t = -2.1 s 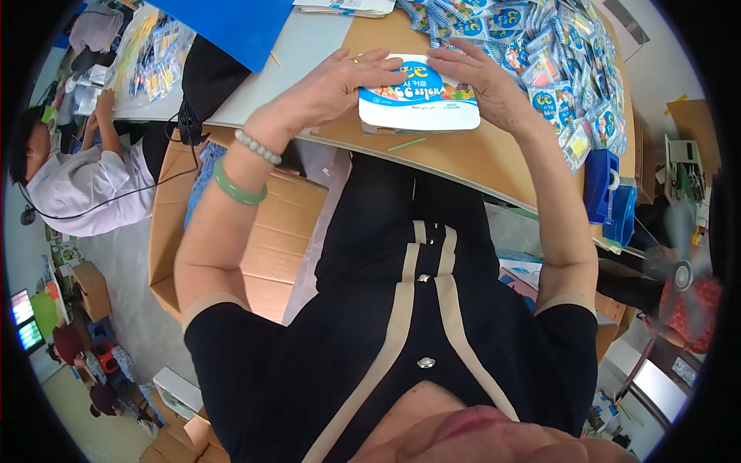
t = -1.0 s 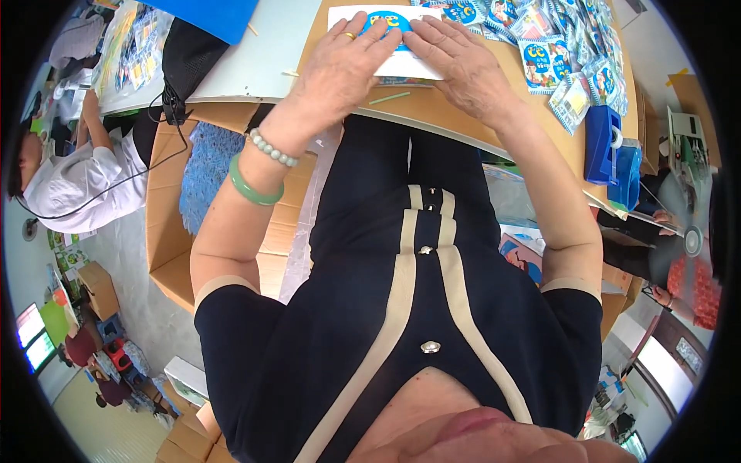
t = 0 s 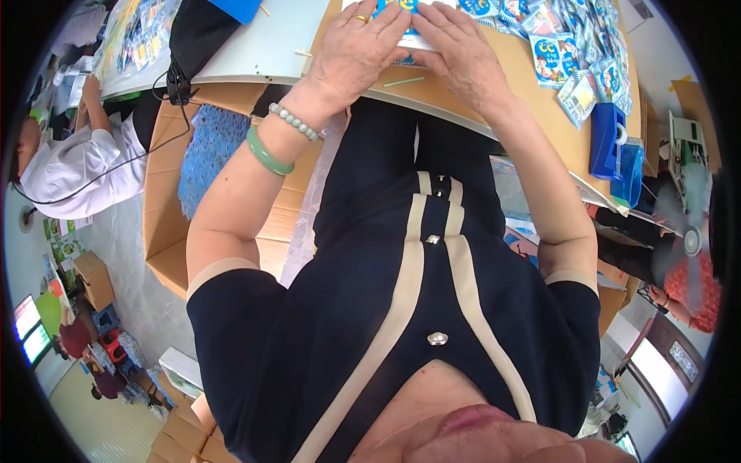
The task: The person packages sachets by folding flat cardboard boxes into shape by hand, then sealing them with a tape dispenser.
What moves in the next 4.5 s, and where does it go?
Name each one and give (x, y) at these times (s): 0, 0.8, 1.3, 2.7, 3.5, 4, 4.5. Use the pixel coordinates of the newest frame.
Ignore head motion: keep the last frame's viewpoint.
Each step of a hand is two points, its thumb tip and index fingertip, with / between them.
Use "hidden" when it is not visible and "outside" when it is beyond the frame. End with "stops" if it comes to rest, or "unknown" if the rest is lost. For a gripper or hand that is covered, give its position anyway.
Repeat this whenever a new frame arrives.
filled white and blue CC Stick box: (405, 28) (398, 38) (397, 38) hidden (397, 17) (391, 20) (402, 13)
strip of clear tape: hidden hidden hidden (611, 156) (609, 170) (604, 164) (452, 43)
left hand: (399, 52)/(402, 13) (381, 39)/(395, 17) (378, 48)/(398, 20) unknown
right hand: (421, 58)/(418, 18) (429, 48)/(422, 29) (432, 58)/(420, 29) (616, 164)/(611, 161) (615, 180)/(614, 177) (600, 173)/(597, 174) (462, 50)/(457, 54)

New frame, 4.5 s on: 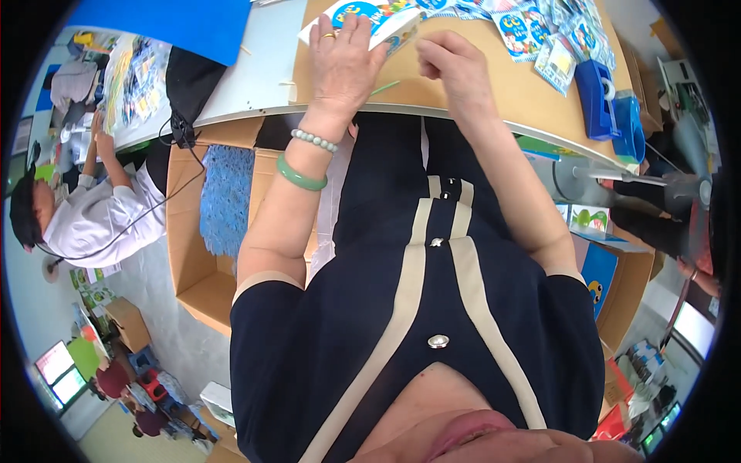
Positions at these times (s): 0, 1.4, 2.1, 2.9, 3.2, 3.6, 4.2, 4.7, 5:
filled white and blue CC Stick box: (365, 25) (349, 28) (371, 65) (607, 307) (571, 292) (554, 283) (548, 280) (538, 276) hidden
left hand: (380, 43)/(365, 20) (386, 48)/(381, 46) (341, 70)/(298, 33) (493, 119)/(516, 110) (487, 117)/(515, 109) (487, 119)/(520, 112) (483, 119)/(520, 113) (484, 119)/(514, 109) (501, 132)/(521, 123)
right hand: (426, 45)/(422, 51) (354, 3)/outside (387, 101)/(369, 48) (600, 316)/(613, 307) (561, 299)/(580, 276) (546, 291)/(562, 271) (540, 290)/(554, 272) (528, 276)/(535, 270) (524, 269)/(526, 268)

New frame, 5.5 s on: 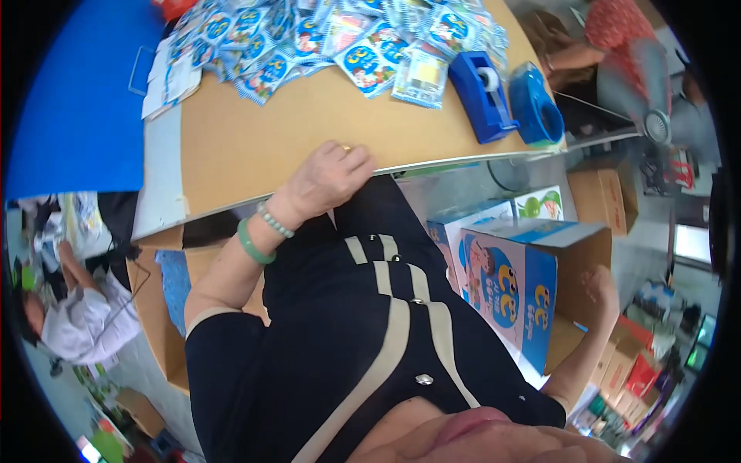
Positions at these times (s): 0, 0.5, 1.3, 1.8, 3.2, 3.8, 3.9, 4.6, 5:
empty white and blue folding box: (171, 79) (171, 79) (171, 85) (186, 78) hidden (145, 241) (131, 233) (199, 177) (218, 141)
left hand: (368, 177)/(377, 167) (278, 186)/(280, 178) (206, 98)/(186, 79) (207, 86)/(200, 75) (92, 158)/(85, 153) (142, 315)/(128, 305) (138, 308)/(125, 299) (140, 215)/(131, 207) (220, 191)/(199, 171)
right hand: (585, 276)/(586, 278) (413, 172)/(413, 147) (405, 82)/(413, 57) (409, 84)/(408, 59) (295, 131)/(278, 121) (251, 45)/(240, 24) (269, 19)/outside (262, 98)/(255, 89) (295, 68)/(285, 57)

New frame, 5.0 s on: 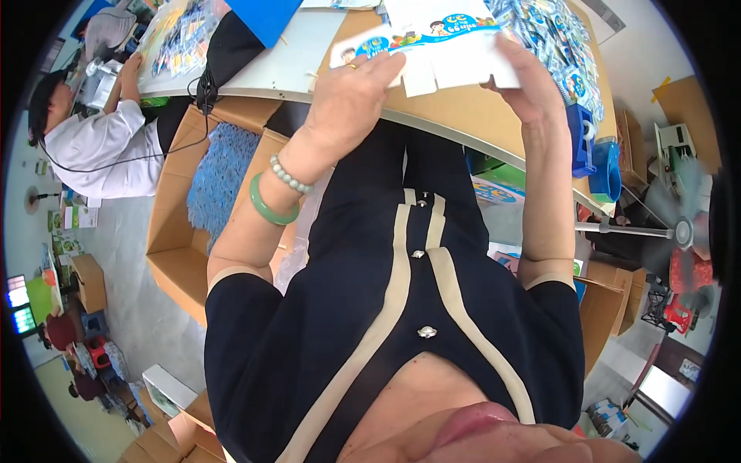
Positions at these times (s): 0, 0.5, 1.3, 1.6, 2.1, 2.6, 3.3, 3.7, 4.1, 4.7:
empty white and blue folding box: (423, 46) (402, 66) (413, 88) (419, 132) (411, 131) (374, 51) (382, 51) (381, 42) (374, 42) (382, 46)
left hand: (398, 79)/(396, 54) (359, 38)/(359, 36) (400, 60)/(381, 65) (404, 108)/(382, 109) (412, 100)/(390, 89) (345, 60)/(339, 68) (382, 84)/(379, 45) (380, 76)/(378, 64) (374, 77)/(376, 67) (353, 39)/(352, 20)
right hand: (497, 44)/(482, 33) (471, 43)/(465, 28) (470, 91)/(462, 52) (471, 145)/(455, 109) (451, 167)/(459, 137) (419, 67)/(422, 59) (405, 56)/(417, 54) (426, 61)/(422, 46) (413, 33)/(409, 22) (418, 42)/(412, 14)

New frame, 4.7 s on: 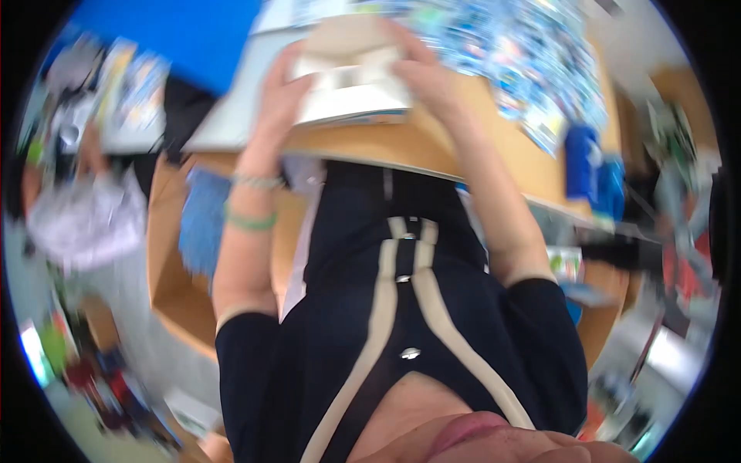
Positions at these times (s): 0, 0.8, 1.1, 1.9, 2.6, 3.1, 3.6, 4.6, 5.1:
empty white and blue folding box: (350, 75) (342, 93) (340, 98) (338, 140) (281, 100) (264, 70) stops
stack of blue sachets: hidden hidden hidden hidden hidden (407, 65) (426, 104) (408, 99) (391, 114)
left hand: (313, 72)/(308, 46) (304, 63)/(306, 56) (302, 63)/(305, 57) (354, 199)/(349, 184) (264, 122)/(259, 111) (236, 118)/(226, 111) (404, 120)/(391, 109) (419, 115)/(417, 108) (392, 104)/(392, 97)
right hand: (392, 65)/(380, 28) (361, 77)/(353, 43) (346, 68)/(347, 49) (398, 102)/(383, 95) (341, 86)/(348, 71) (394, 77)/(411, 53) (468, 101)/(474, 84) (418, 116)/(420, 100) (497, 110)/(515, 111)

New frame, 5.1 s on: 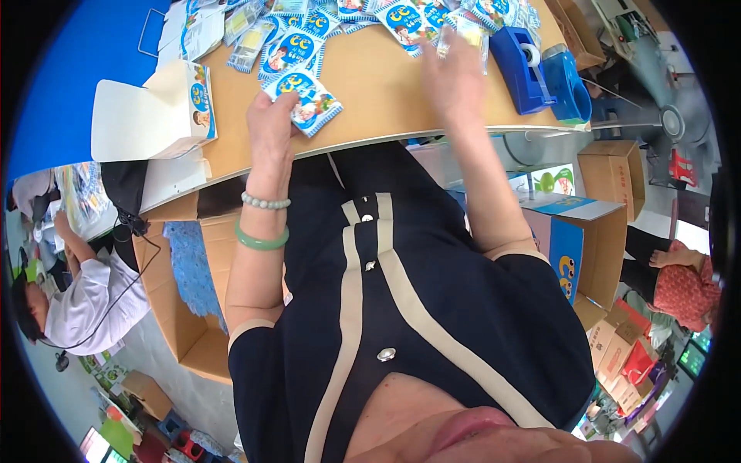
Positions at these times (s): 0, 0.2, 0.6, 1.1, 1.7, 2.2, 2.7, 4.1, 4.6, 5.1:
stack of blue sachets: (303, 101) (296, 104) (291, 108) (264, 103) (278, 112) (264, 116) (282, 107) (303, 100) (306, 103) (264, 117)
blue sachet with yellow sticks: (465, 37) (463, 28) (440, 51) (280, 105) (275, 113) (260, 118) (278, 109) hidden hidden hidden
blue sachet with clear back: (250, 46) (250, 46) (250, 46) (250, 46) (250, 46) (249, 45) (305, 89) (305, 91) hidden hidden
left hand: (299, 91)/(299, 84) (288, 96)/(287, 88) (283, 103)/(284, 93) (273, 93)/(276, 93) (265, 101)/(259, 100) (249, 109)/(246, 104) (273, 92)/(268, 96) (294, 85)/(288, 87) (289, 86)/(286, 96) (254, 108)/(234, 114)
right hand: (410, 51)/(435, 44) (435, 40)/(467, 38) (451, 59)/(443, 41) (283, 113)/(278, 83) (293, 64)/(280, 44) (269, 41)/(267, 34) (308, 74)/(311, 66) (313, 108)/(310, 87) (314, 105)/(315, 87) (301, 118)/(297, 82)

